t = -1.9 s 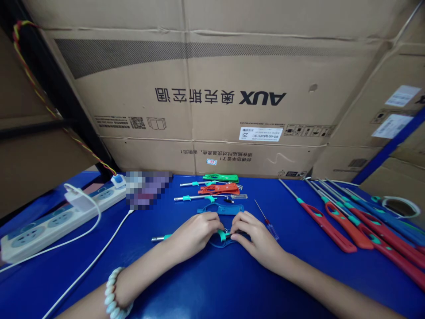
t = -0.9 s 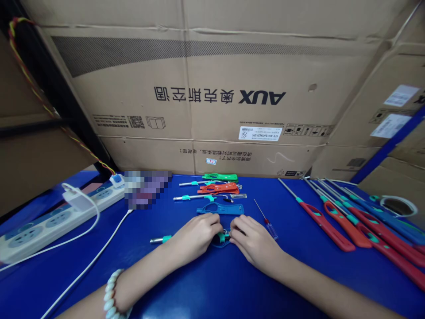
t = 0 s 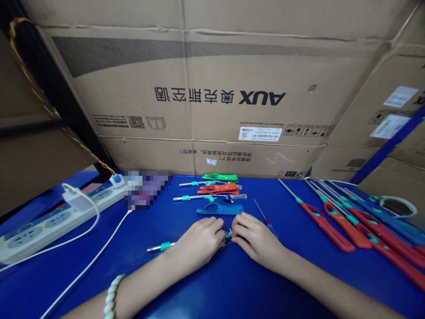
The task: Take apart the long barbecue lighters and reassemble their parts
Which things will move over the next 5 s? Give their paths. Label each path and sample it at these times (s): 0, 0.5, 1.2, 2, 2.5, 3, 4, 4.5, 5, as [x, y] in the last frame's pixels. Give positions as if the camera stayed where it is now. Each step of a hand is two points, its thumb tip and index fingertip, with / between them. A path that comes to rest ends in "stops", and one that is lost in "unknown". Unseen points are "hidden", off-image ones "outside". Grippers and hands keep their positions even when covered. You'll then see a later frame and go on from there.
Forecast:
left hand: [223, 240]/[218, 243] [221, 244]/[220, 238] [209, 224]/[217, 230] [206, 226]/[213, 233] [206, 230]/[211, 235] [210, 232]/[210, 235] stops
right hand: [233, 236]/[234, 241] [242, 245]/[235, 246] [236, 242]/[231, 240] [232, 239]/[225, 233] [231, 239]/[226, 232] [233, 237]/[225, 229] [241, 212]/[236, 203] [242, 214]/[241, 208] [243, 213]/[241, 213]

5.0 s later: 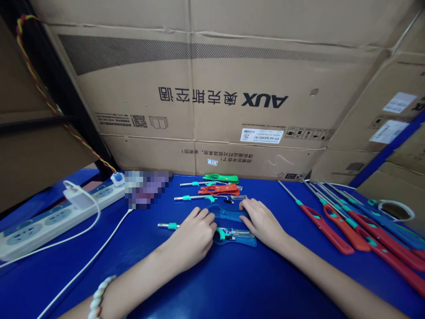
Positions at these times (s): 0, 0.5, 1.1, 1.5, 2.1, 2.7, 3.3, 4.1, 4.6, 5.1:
blue lighter casing half: [224, 214] [226, 211] [226, 215] [228, 216] [234, 210] [229, 227] [228, 229] stops
left hand: [212, 232]/[211, 237] [212, 232]/[211, 238] [213, 232]/[211, 237] [212, 232]/[211, 238] [206, 230]/[215, 233] [206, 220]/[214, 228] [219, 253]/[226, 220] [223, 249]/[228, 224] stops
right hand: [243, 214]/[241, 214] [242, 211]/[238, 210] [245, 216]/[242, 216] [250, 218]/[241, 215] [244, 217]/[240, 213] [236, 230]/[235, 225] [233, 231]/[234, 229] [234, 234]/[232, 233] stops

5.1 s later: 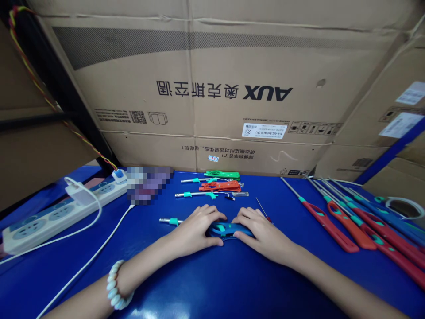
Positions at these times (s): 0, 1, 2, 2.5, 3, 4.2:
blue long barbecue lighter body with metal nozzle: [216, 231] [216, 231] [217, 226] [219, 221] [223, 210] [223, 220]
blue lighter casing half: [228, 229] [229, 231] [230, 228] [230, 225] [236, 215] [235, 224]
left hand: [223, 246]/[228, 222] [223, 246]/[229, 225] [216, 229]/[220, 227] [217, 226]/[221, 206] [201, 206]/[195, 209] [218, 219]/[217, 216]
right hand: [235, 232]/[232, 229] [235, 237]/[227, 225] [239, 235]/[240, 232] [237, 235]/[243, 233] [244, 225]/[250, 222] [240, 234]/[244, 228]

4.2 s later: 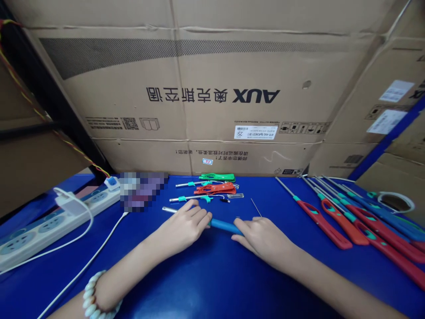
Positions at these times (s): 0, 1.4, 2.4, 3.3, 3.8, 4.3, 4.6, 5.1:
blue long barbecue lighter body with metal nozzle: [216, 224] [198, 239] [197, 239] [197, 238] [197, 238] [197, 238] [198, 238] [205, 240]
blue lighter casing half: [228, 228] [213, 238] [212, 238] [214, 237] [214, 236] [213, 237] [214, 237] [220, 241]
small screwdriver with translucent red handle: hidden [260, 217] [260, 217] [262, 219] [252, 203] [246, 210] [245, 213] [242, 219]
left hand: [211, 223]/[210, 220] [214, 245]/[229, 234] [214, 244]/[229, 235] [215, 245]/[230, 235] [216, 245]/[230, 234] [215, 246]/[230, 235] [216, 246]/[231, 234] [222, 247]/[240, 237]
right hand: [234, 238]/[238, 231] [238, 218]/[237, 221] [226, 230]/[231, 236] [265, 228]/[275, 227] [253, 200]/[253, 197] [249, 208]/[246, 206] [249, 211]/[244, 210] [245, 213]/[235, 204]

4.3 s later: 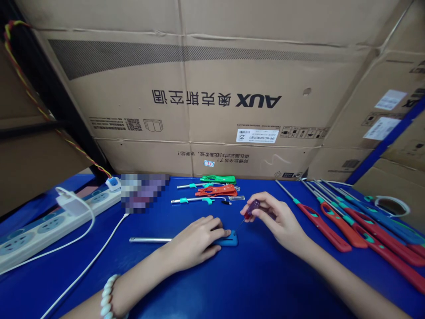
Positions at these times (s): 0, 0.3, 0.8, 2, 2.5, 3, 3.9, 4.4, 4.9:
blue long barbecue lighter body with metal nozzle: [200, 239] [201, 240] [208, 241] stops
blue lighter casing half: [216, 238] [216, 239] [223, 242] stops
small screwdriver with translucent red handle: [250, 211] [249, 214] [246, 220] stops
left hand: [218, 247]/[233, 236] [219, 247]/[234, 236] [225, 248]/[243, 238] stops
right hand: [252, 209]/[250, 207] [252, 212]/[247, 211] [249, 214]/[239, 205] [251, 214]/[235, 204] [251, 216]/[241, 209] [251, 216]/[237, 211] [249, 216]/[243, 216] [249, 217]/[237, 211] [250, 218]/[238, 212]

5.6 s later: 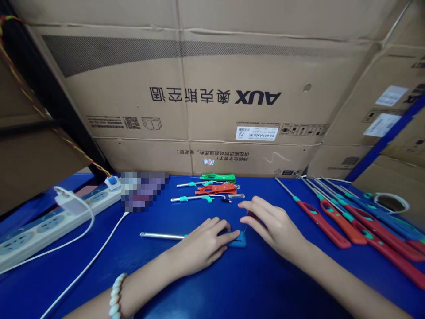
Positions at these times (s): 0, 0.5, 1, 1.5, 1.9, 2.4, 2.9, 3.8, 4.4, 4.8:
blue long barbecue lighter body with metal nozzle: [208, 239] [208, 239] [208, 239] [209, 239] [209, 238] [212, 234] [219, 228] [223, 234] [268, 204] [298, 210]
blue lighter casing half: [224, 239] [224, 239] [223, 240] [224, 239] [224, 239] [228, 235] [235, 232] [240, 240] [276, 212] [311, 225]
small screwdriver with translucent red handle: [248, 220] [250, 219] [248, 220] [248, 220] [248, 220] [252, 219] [260, 219] [255, 208] [251, 208] [251, 208]
left hand: [225, 246]/[242, 235] [225, 245]/[242, 236] [226, 246]/[242, 236] [225, 246]/[243, 236] [225, 245]/[243, 236] [215, 241]/[232, 227] [203, 231]/[210, 230] [208, 235]/[213, 236] [211, 213]/[222, 202] [205, 210]/[212, 205]
right hand: [246, 217]/[236, 207] [247, 217]/[239, 213] [245, 219]/[241, 218] [245, 216]/[238, 212] [250, 219]/[234, 211] [250, 212]/[241, 209] [255, 208]/[246, 207] [253, 209]/[252, 210] [267, 207]/[266, 200] [291, 202]/[294, 199]

